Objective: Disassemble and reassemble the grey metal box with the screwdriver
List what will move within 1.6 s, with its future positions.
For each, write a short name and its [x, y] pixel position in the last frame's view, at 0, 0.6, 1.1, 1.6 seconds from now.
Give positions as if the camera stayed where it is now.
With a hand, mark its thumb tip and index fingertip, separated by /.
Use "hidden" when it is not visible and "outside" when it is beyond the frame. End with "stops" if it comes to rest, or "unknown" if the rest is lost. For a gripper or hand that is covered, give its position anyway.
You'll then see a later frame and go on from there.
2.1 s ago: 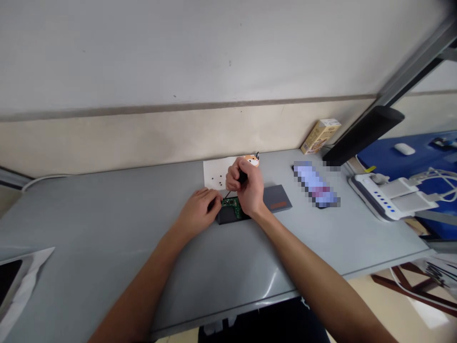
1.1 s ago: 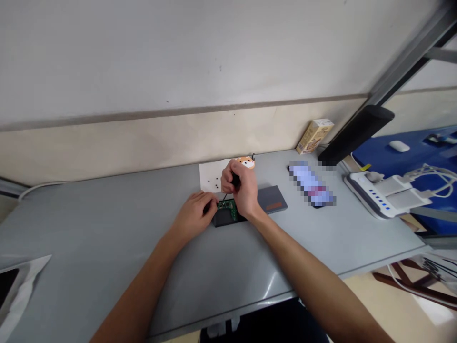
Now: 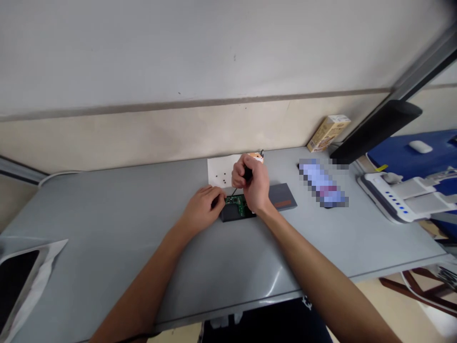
black and yellow screwdriver: [246, 175] [247, 175] [249, 174] [271, 162]
right hand: [243, 157]/[245, 173] [243, 156]/[245, 173] [245, 156]/[247, 172] [277, 142]/[275, 160]

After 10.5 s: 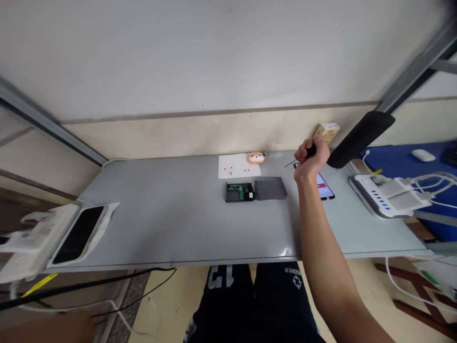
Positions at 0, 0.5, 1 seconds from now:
black and yellow screwdriver: [308, 153] [310, 151] [257, 178]
right hand: [317, 136]/[315, 148] [318, 137]/[315, 148] [250, 180]/[251, 176]

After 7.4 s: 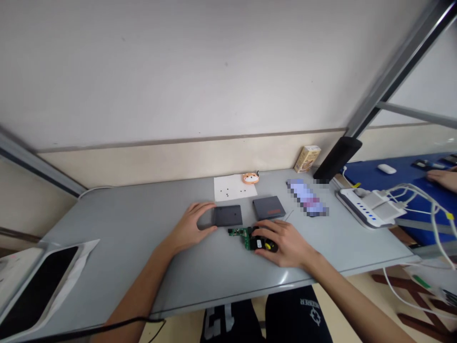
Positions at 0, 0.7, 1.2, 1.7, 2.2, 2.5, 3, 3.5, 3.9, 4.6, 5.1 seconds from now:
black and yellow screwdriver: [272, 242] [269, 201] [265, 200] [263, 202] [261, 200] [263, 199] [266, 200] stops
grey metal box lid: [268, 208] [261, 209] [257, 206] [255, 206] [253, 205] [255, 205] [258, 206] stops
left hand: [216, 225]/[218, 206] [224, 223]/[227, 212] [221, 221]/[226, 207] [220, 221]/[225, 206] [220, 222]/[225, 205] [219, 222]/[225, 205] [221, 215]/[224, 204] [213, 206]/[218, 199] [220, 216]/[221, 200] [223, 224]/[225, 204] [220, 224]/[222, 204]
right hand: [258, 252]/[253, 237] [260, 203]/[259, 199] [259, 199]/[256, 198] [257, 198]/[255, 198] [255, 198]/[252, 198] [257, 198]/[255, 198] [261, 199]/[258, 199] stops

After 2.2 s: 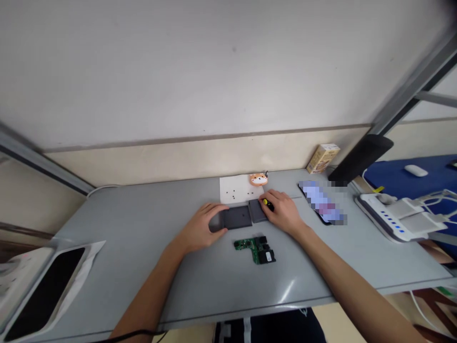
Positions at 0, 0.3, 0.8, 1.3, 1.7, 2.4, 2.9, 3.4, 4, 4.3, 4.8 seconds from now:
left hand: [225, 228]/[231, 210] [225, 228]/[231, 210] [226, 221]/[230, 208] [218, 210]/[224, 202] [226, 222]/[226, 204] [229, 230]/[231, 208] [225, 230]/[228, 208] [223, 231]/[225, 206] stops

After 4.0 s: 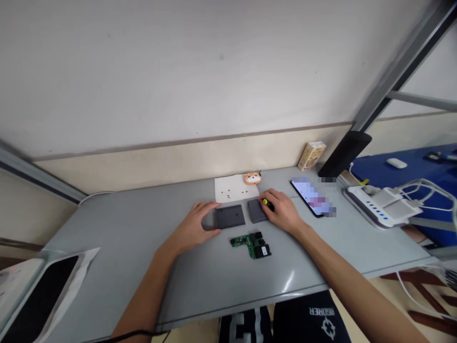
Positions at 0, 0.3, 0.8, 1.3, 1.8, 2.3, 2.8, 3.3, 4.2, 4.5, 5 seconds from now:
black and yellow screwdriver: [270, 204] [270, 205] [267, 205] [272, 244] [253, 219] [247, 218] [276, 194] [267, 184] [272, 183] [266, 188] [262, 192]
green circuit board: [253, 245] [253, 245] [253, 245] [252, 250] [238, 215] stops
left hand: [219, 228]/[222, 205] [220, 228]/[220, 205] [221, 231]/[220, 203] [222, 231]/[221, 203] [220, 231]/[218, 201] [220, 231]/[219, 204] [239, 231]/[241, 202] [238, 226]/[242, 206] [237, 225]/[239, 204] [235, 215]/[236, 204] [231, 208]/[232, 208]
right hand: [264, 202]/[260, 202] [263, 204]/[258, 203] [261, 204]/[256, 203] [261, 266]/[256, 242] [246, 230]/[243, 221] [240, 225]/[237, 216] [267, 189]/[259, 182] [264, 174]/[262, 185] [278, 168]/[268, 182] [273, 171]/[263, 187] [268, 174]/[260, 190]

